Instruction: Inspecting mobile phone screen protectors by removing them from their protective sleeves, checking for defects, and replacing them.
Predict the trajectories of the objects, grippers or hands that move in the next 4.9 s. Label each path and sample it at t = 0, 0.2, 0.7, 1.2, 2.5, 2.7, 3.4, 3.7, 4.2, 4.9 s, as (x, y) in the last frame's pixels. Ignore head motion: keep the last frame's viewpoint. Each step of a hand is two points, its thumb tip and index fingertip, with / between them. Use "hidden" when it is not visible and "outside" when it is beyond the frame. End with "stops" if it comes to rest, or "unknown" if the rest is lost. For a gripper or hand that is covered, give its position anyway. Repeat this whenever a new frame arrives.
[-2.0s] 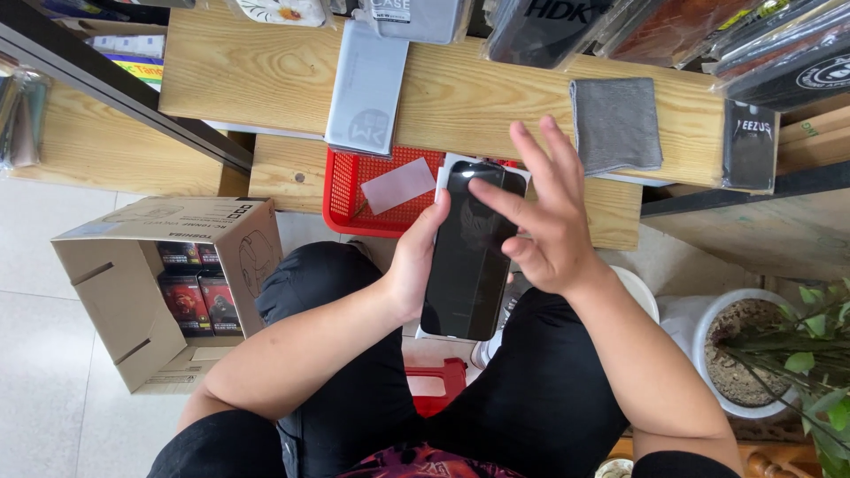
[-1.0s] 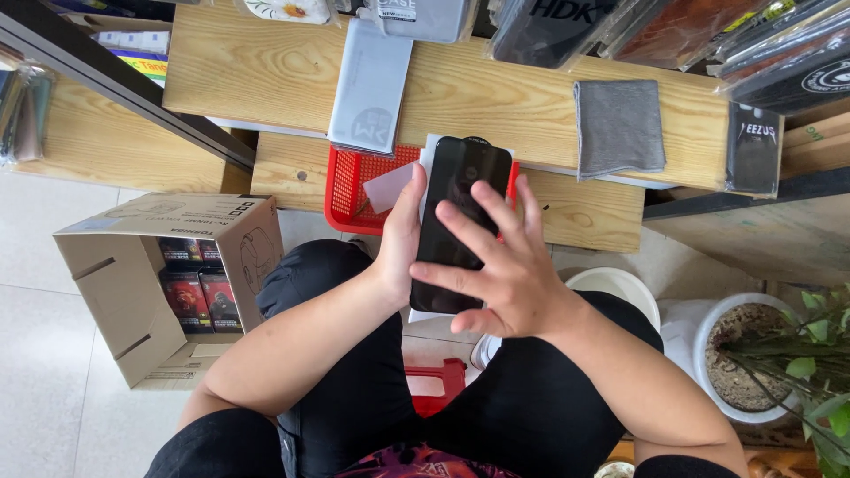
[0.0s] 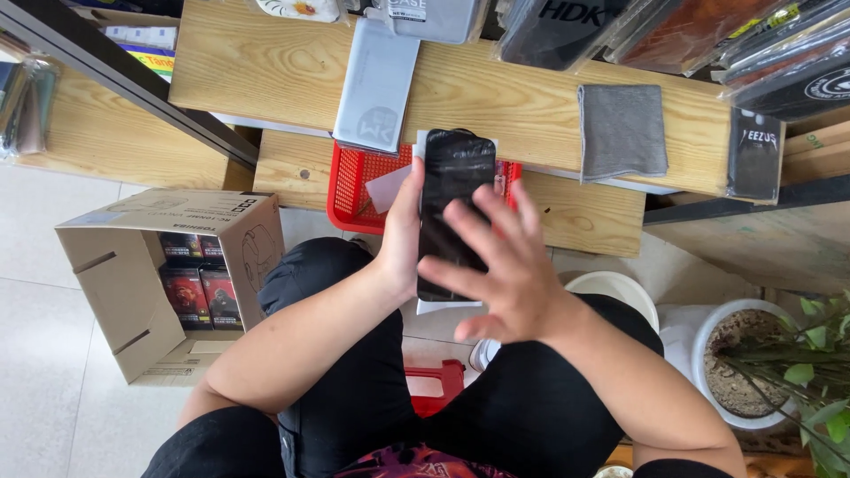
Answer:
black glass screen protector: (456, 212) (459, 211) (476, 252) (478, 250) (477, 233) (481, 233) (442, 196) (423, 180) (431, 184) (418, 184)
white protective sleeve: (445, 307) (432, 307) (466, 192) (471, 181) (437, 173) (438, 170) (451, 285) (442, 269) (420, 252) (433, 266)
left hand: (414, 143)/(492, 165) (430, 145)/(495, 171) (471, 184)/(515, 198) (475, 198)/(507, 188) (451, 183)/(494, 187) (449, 171)/(502, 182) (403, 145)/(477, 146) (367, 121)/(440, 105) (365, 132)/(424, 106) (355, 135)/(413, 105)
right hand: (451, 348)/(413, 274) (442, 320)/(409, 257) (492, 245)/(476, 169) (498, 226)/(489, 152) (523, 206)/(520, 143) (528, 210)/(526, 142) (519, 288)/(479, 201) (508, 332)/(471, 236) (480, 347)/(441, 271) (506, 317)/(480, 238)

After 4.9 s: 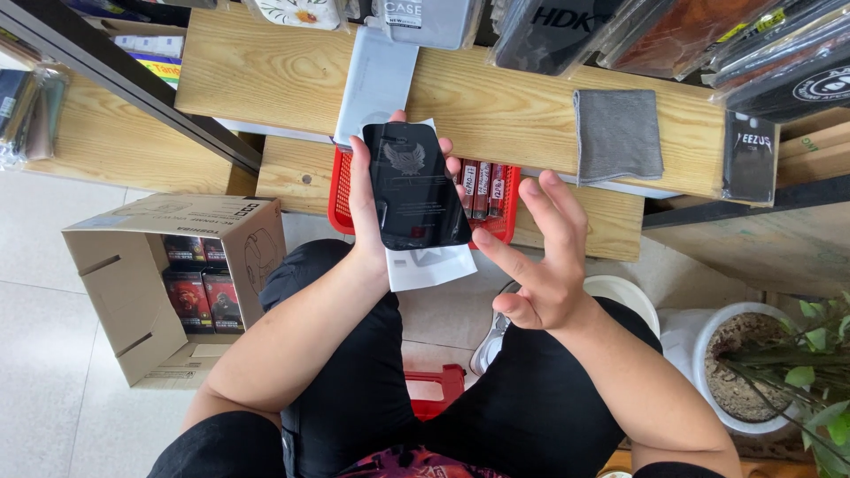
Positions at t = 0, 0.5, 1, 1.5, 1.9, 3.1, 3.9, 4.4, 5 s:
black glass screen protector: (416, 186) (435, 191) (453, 205) (496, 248) (497, 247) (554, 215) (558, 211) (563, 210) (565, 214)
white protective sleeve: (430, 266) (424, 256) (434, 231) (470, 235) (482, 227) (461, 212) (466, 213) (468, 206) (448, 178)
left hand: (354, 138)/(411, 110) (385, 144)/(407, 114) (444, 174)/(434, 118) (518, 257)/(507, 154) (526, 265)/(504, 154) (497, 213)/(483, 146) (498, 209)/(481, 151) (494, 206)/(485, 151) (434, 132)/(452, 145)
right hand: (500, 314)/(475, 237) (475, 336)/(449, 268) (482, 320)/(447, 261) (529, 261)/(496, 206) (527, 222)/(536, 153) (629, 183)/(517, 175) (621, 205)/(518, 181) (640, 178)/(515, 178) (639, 183)/(526, 173)

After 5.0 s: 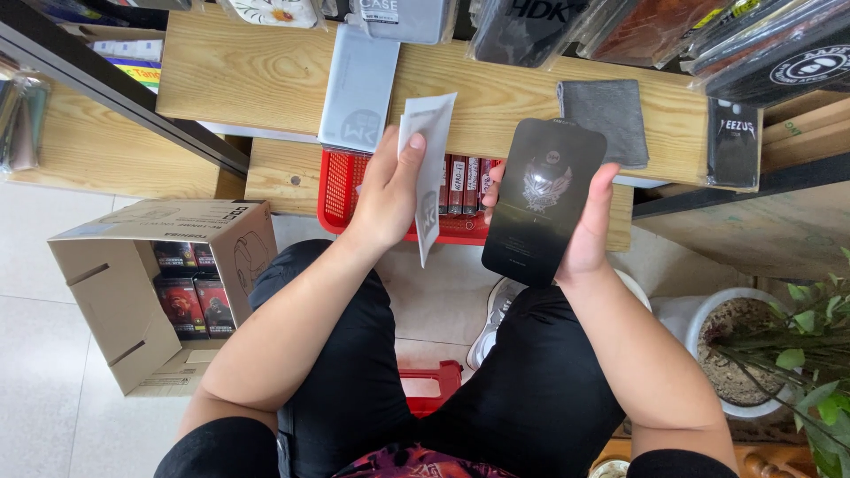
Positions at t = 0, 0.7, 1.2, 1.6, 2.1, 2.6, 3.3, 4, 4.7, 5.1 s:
black glass screen protector: (543, 202) (530, 164) (543, 153) (588, 133) (574, 128) (589, 119) (573, 125) (559, 127) (485, 135) hidden
white protective sleeve: (428, 170) (454, 145) (452, 171) (466, 149) (480, 151) (477, 153) (479, 151) (469, 149) (455, 183) (464, 186)
left hand: (411, 124)/(431, 137) (451, 102)/(446, 121) (465, 108)/(464, 118) (468, 135)/(472, 135) (479, 145)/(482, 143) (476, 145)/(481, 137) (472, 143)/(480, 140) (485, 152)/(487, 145) (479, 130)/(485, 137) (482, 131)/(490, 132)
right hand: (614, 168)/(504, 163) (601, 133)/(502, 121) (574, 156)/(587, 81) (656, 117)/(661, 86) (646, 117)/(622, 92) (663, 110)/(637, 90) (648, 107)/(624, 91) (612, 109)/(613, 101) (483, 162)/(496, 115) (489, 162)/(497, 132)

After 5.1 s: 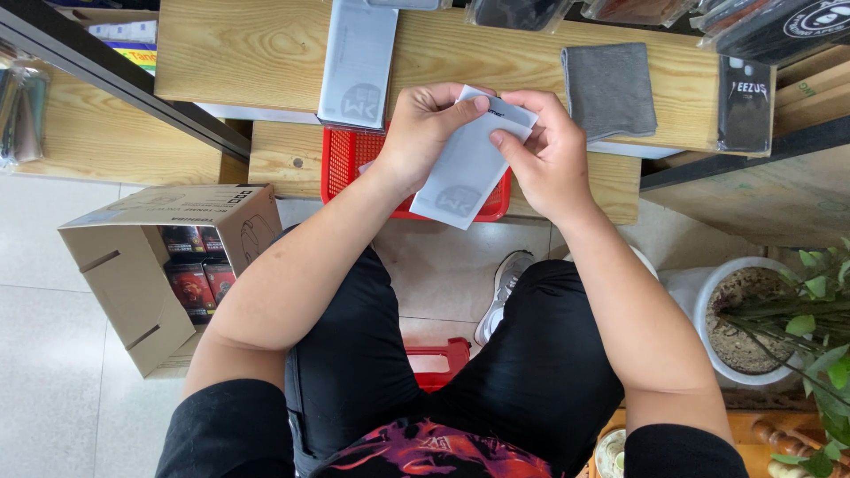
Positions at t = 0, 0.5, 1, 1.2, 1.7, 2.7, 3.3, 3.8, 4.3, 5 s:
white protective sleeve: (470, 159) (480, 156) (479, 161) (478, 147) (453, 142) (497, 160) (465, 122) (483, 143) (501, 164) (476, 102)
left hand: (487, 101)/(495, 102) (498, 134)/(502, 111) (499, 134)/(498, 120) (480, 93)/(483, 96) (399, 34)/(437, 68) (501, 117)/(482, 135) (439, 76)/(430, 113) (464, 93)/(459, 122) (514, 128)/(486, 138) (497, 106)/(483, 109)
right hand: (495, 134)/(503, 102) (506, 126)/(517, 96) (504, 126)/(511, 99) (480, 151)/(483, 125) (442, 197)/(435, 193) (547, 95)/(529, 108) (467, 196)/(457, 198) (453, 179)/(448, 167) (539, 103)/(525, 109) (475, 143)/(464, 156)

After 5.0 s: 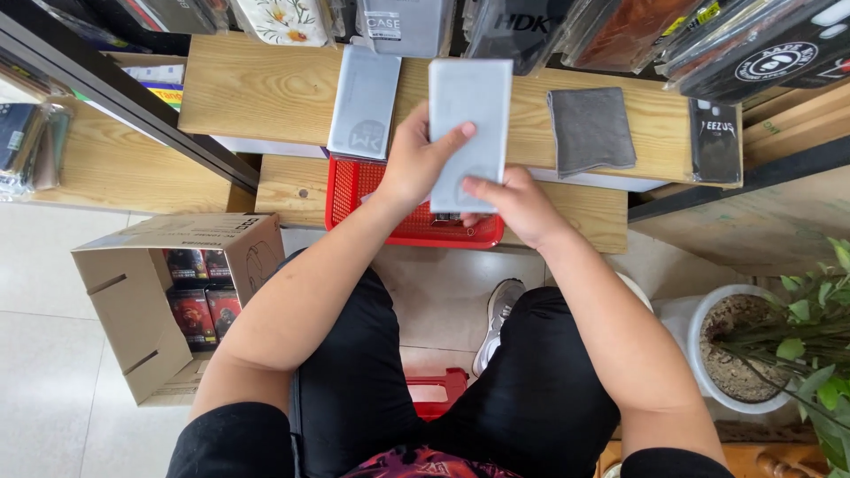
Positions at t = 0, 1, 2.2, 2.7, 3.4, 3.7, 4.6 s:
white protective sleeve: (469, 135) (465, 127) (371, 84) hidden hidden hidden hidden
stack of white sleeved screen protectors: (364, 104) (364, 104) (371, 93) (412, 100) (495, 111) (492, 108) (496, 97)
left hand: (487, 138)/(476, 141) (431, 129)/(424, 91) (389, 126)/(354, 95) (432, 155)/(403, 111) (487, 154)/(457, 90) (485, 140)/(455, 89) (481, 130)/(459, 63)
right hand: (469, 171)/(459, 183) (473, 183)/(469, 199) (461, 224)/(458, 206) (477, 169)/(475, 165) (502, 130)/(501, 125) (503, 125)/(500, 115) (506, 117)/(501, 105)

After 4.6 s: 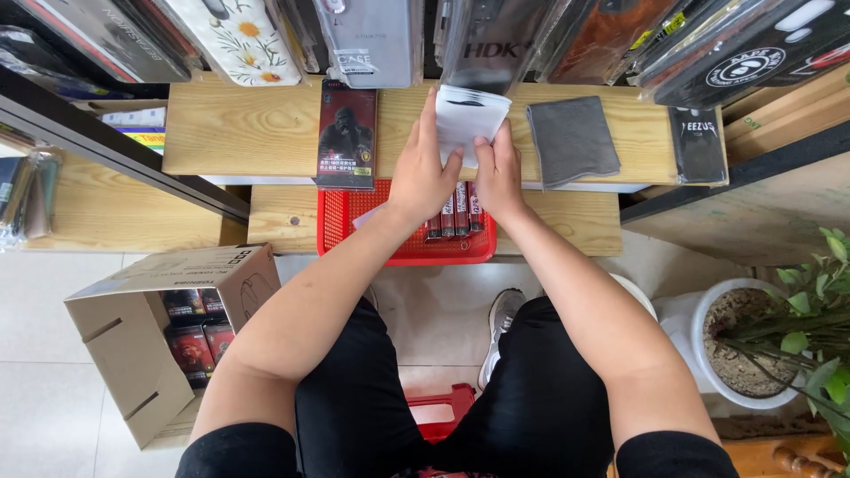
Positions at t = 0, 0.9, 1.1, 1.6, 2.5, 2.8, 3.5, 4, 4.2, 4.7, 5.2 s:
stack of white sleeved screen protectors: (469, 123) (463, 134) (471, 147) (450, 221) (448, 206) (455, 196) (451, 188) (450, 187) (450, 181) (461, 173) (463, 180)
left hand: (460, 152)/(433, 90) (449, 155)/(436, 148) (454, 159)/(448, 148) (428, 221)/(496, 203) (428, 201)/(462, 199) (438, 192)/(453, 182) (423, 178)/(437, 191) (409, 172)/(431, 185) (414, 161)/(426, 172) (372, 149)/(417, 144) (443, 204)/(435, 149)
right hand: (485, 138)/(479, 126) (475, 145)/(474, 134) (482, 150)/(480, 139) (434, 260)/(438, 281) (446, 244)/(436, 269) (450, 234)/(438, 264) (455, 223)/(441, 252) (455, 221)/(439, 247) (458, 215)/(443, 241) (467, 211)/(450, 239) (452, 219)/(454, 235)

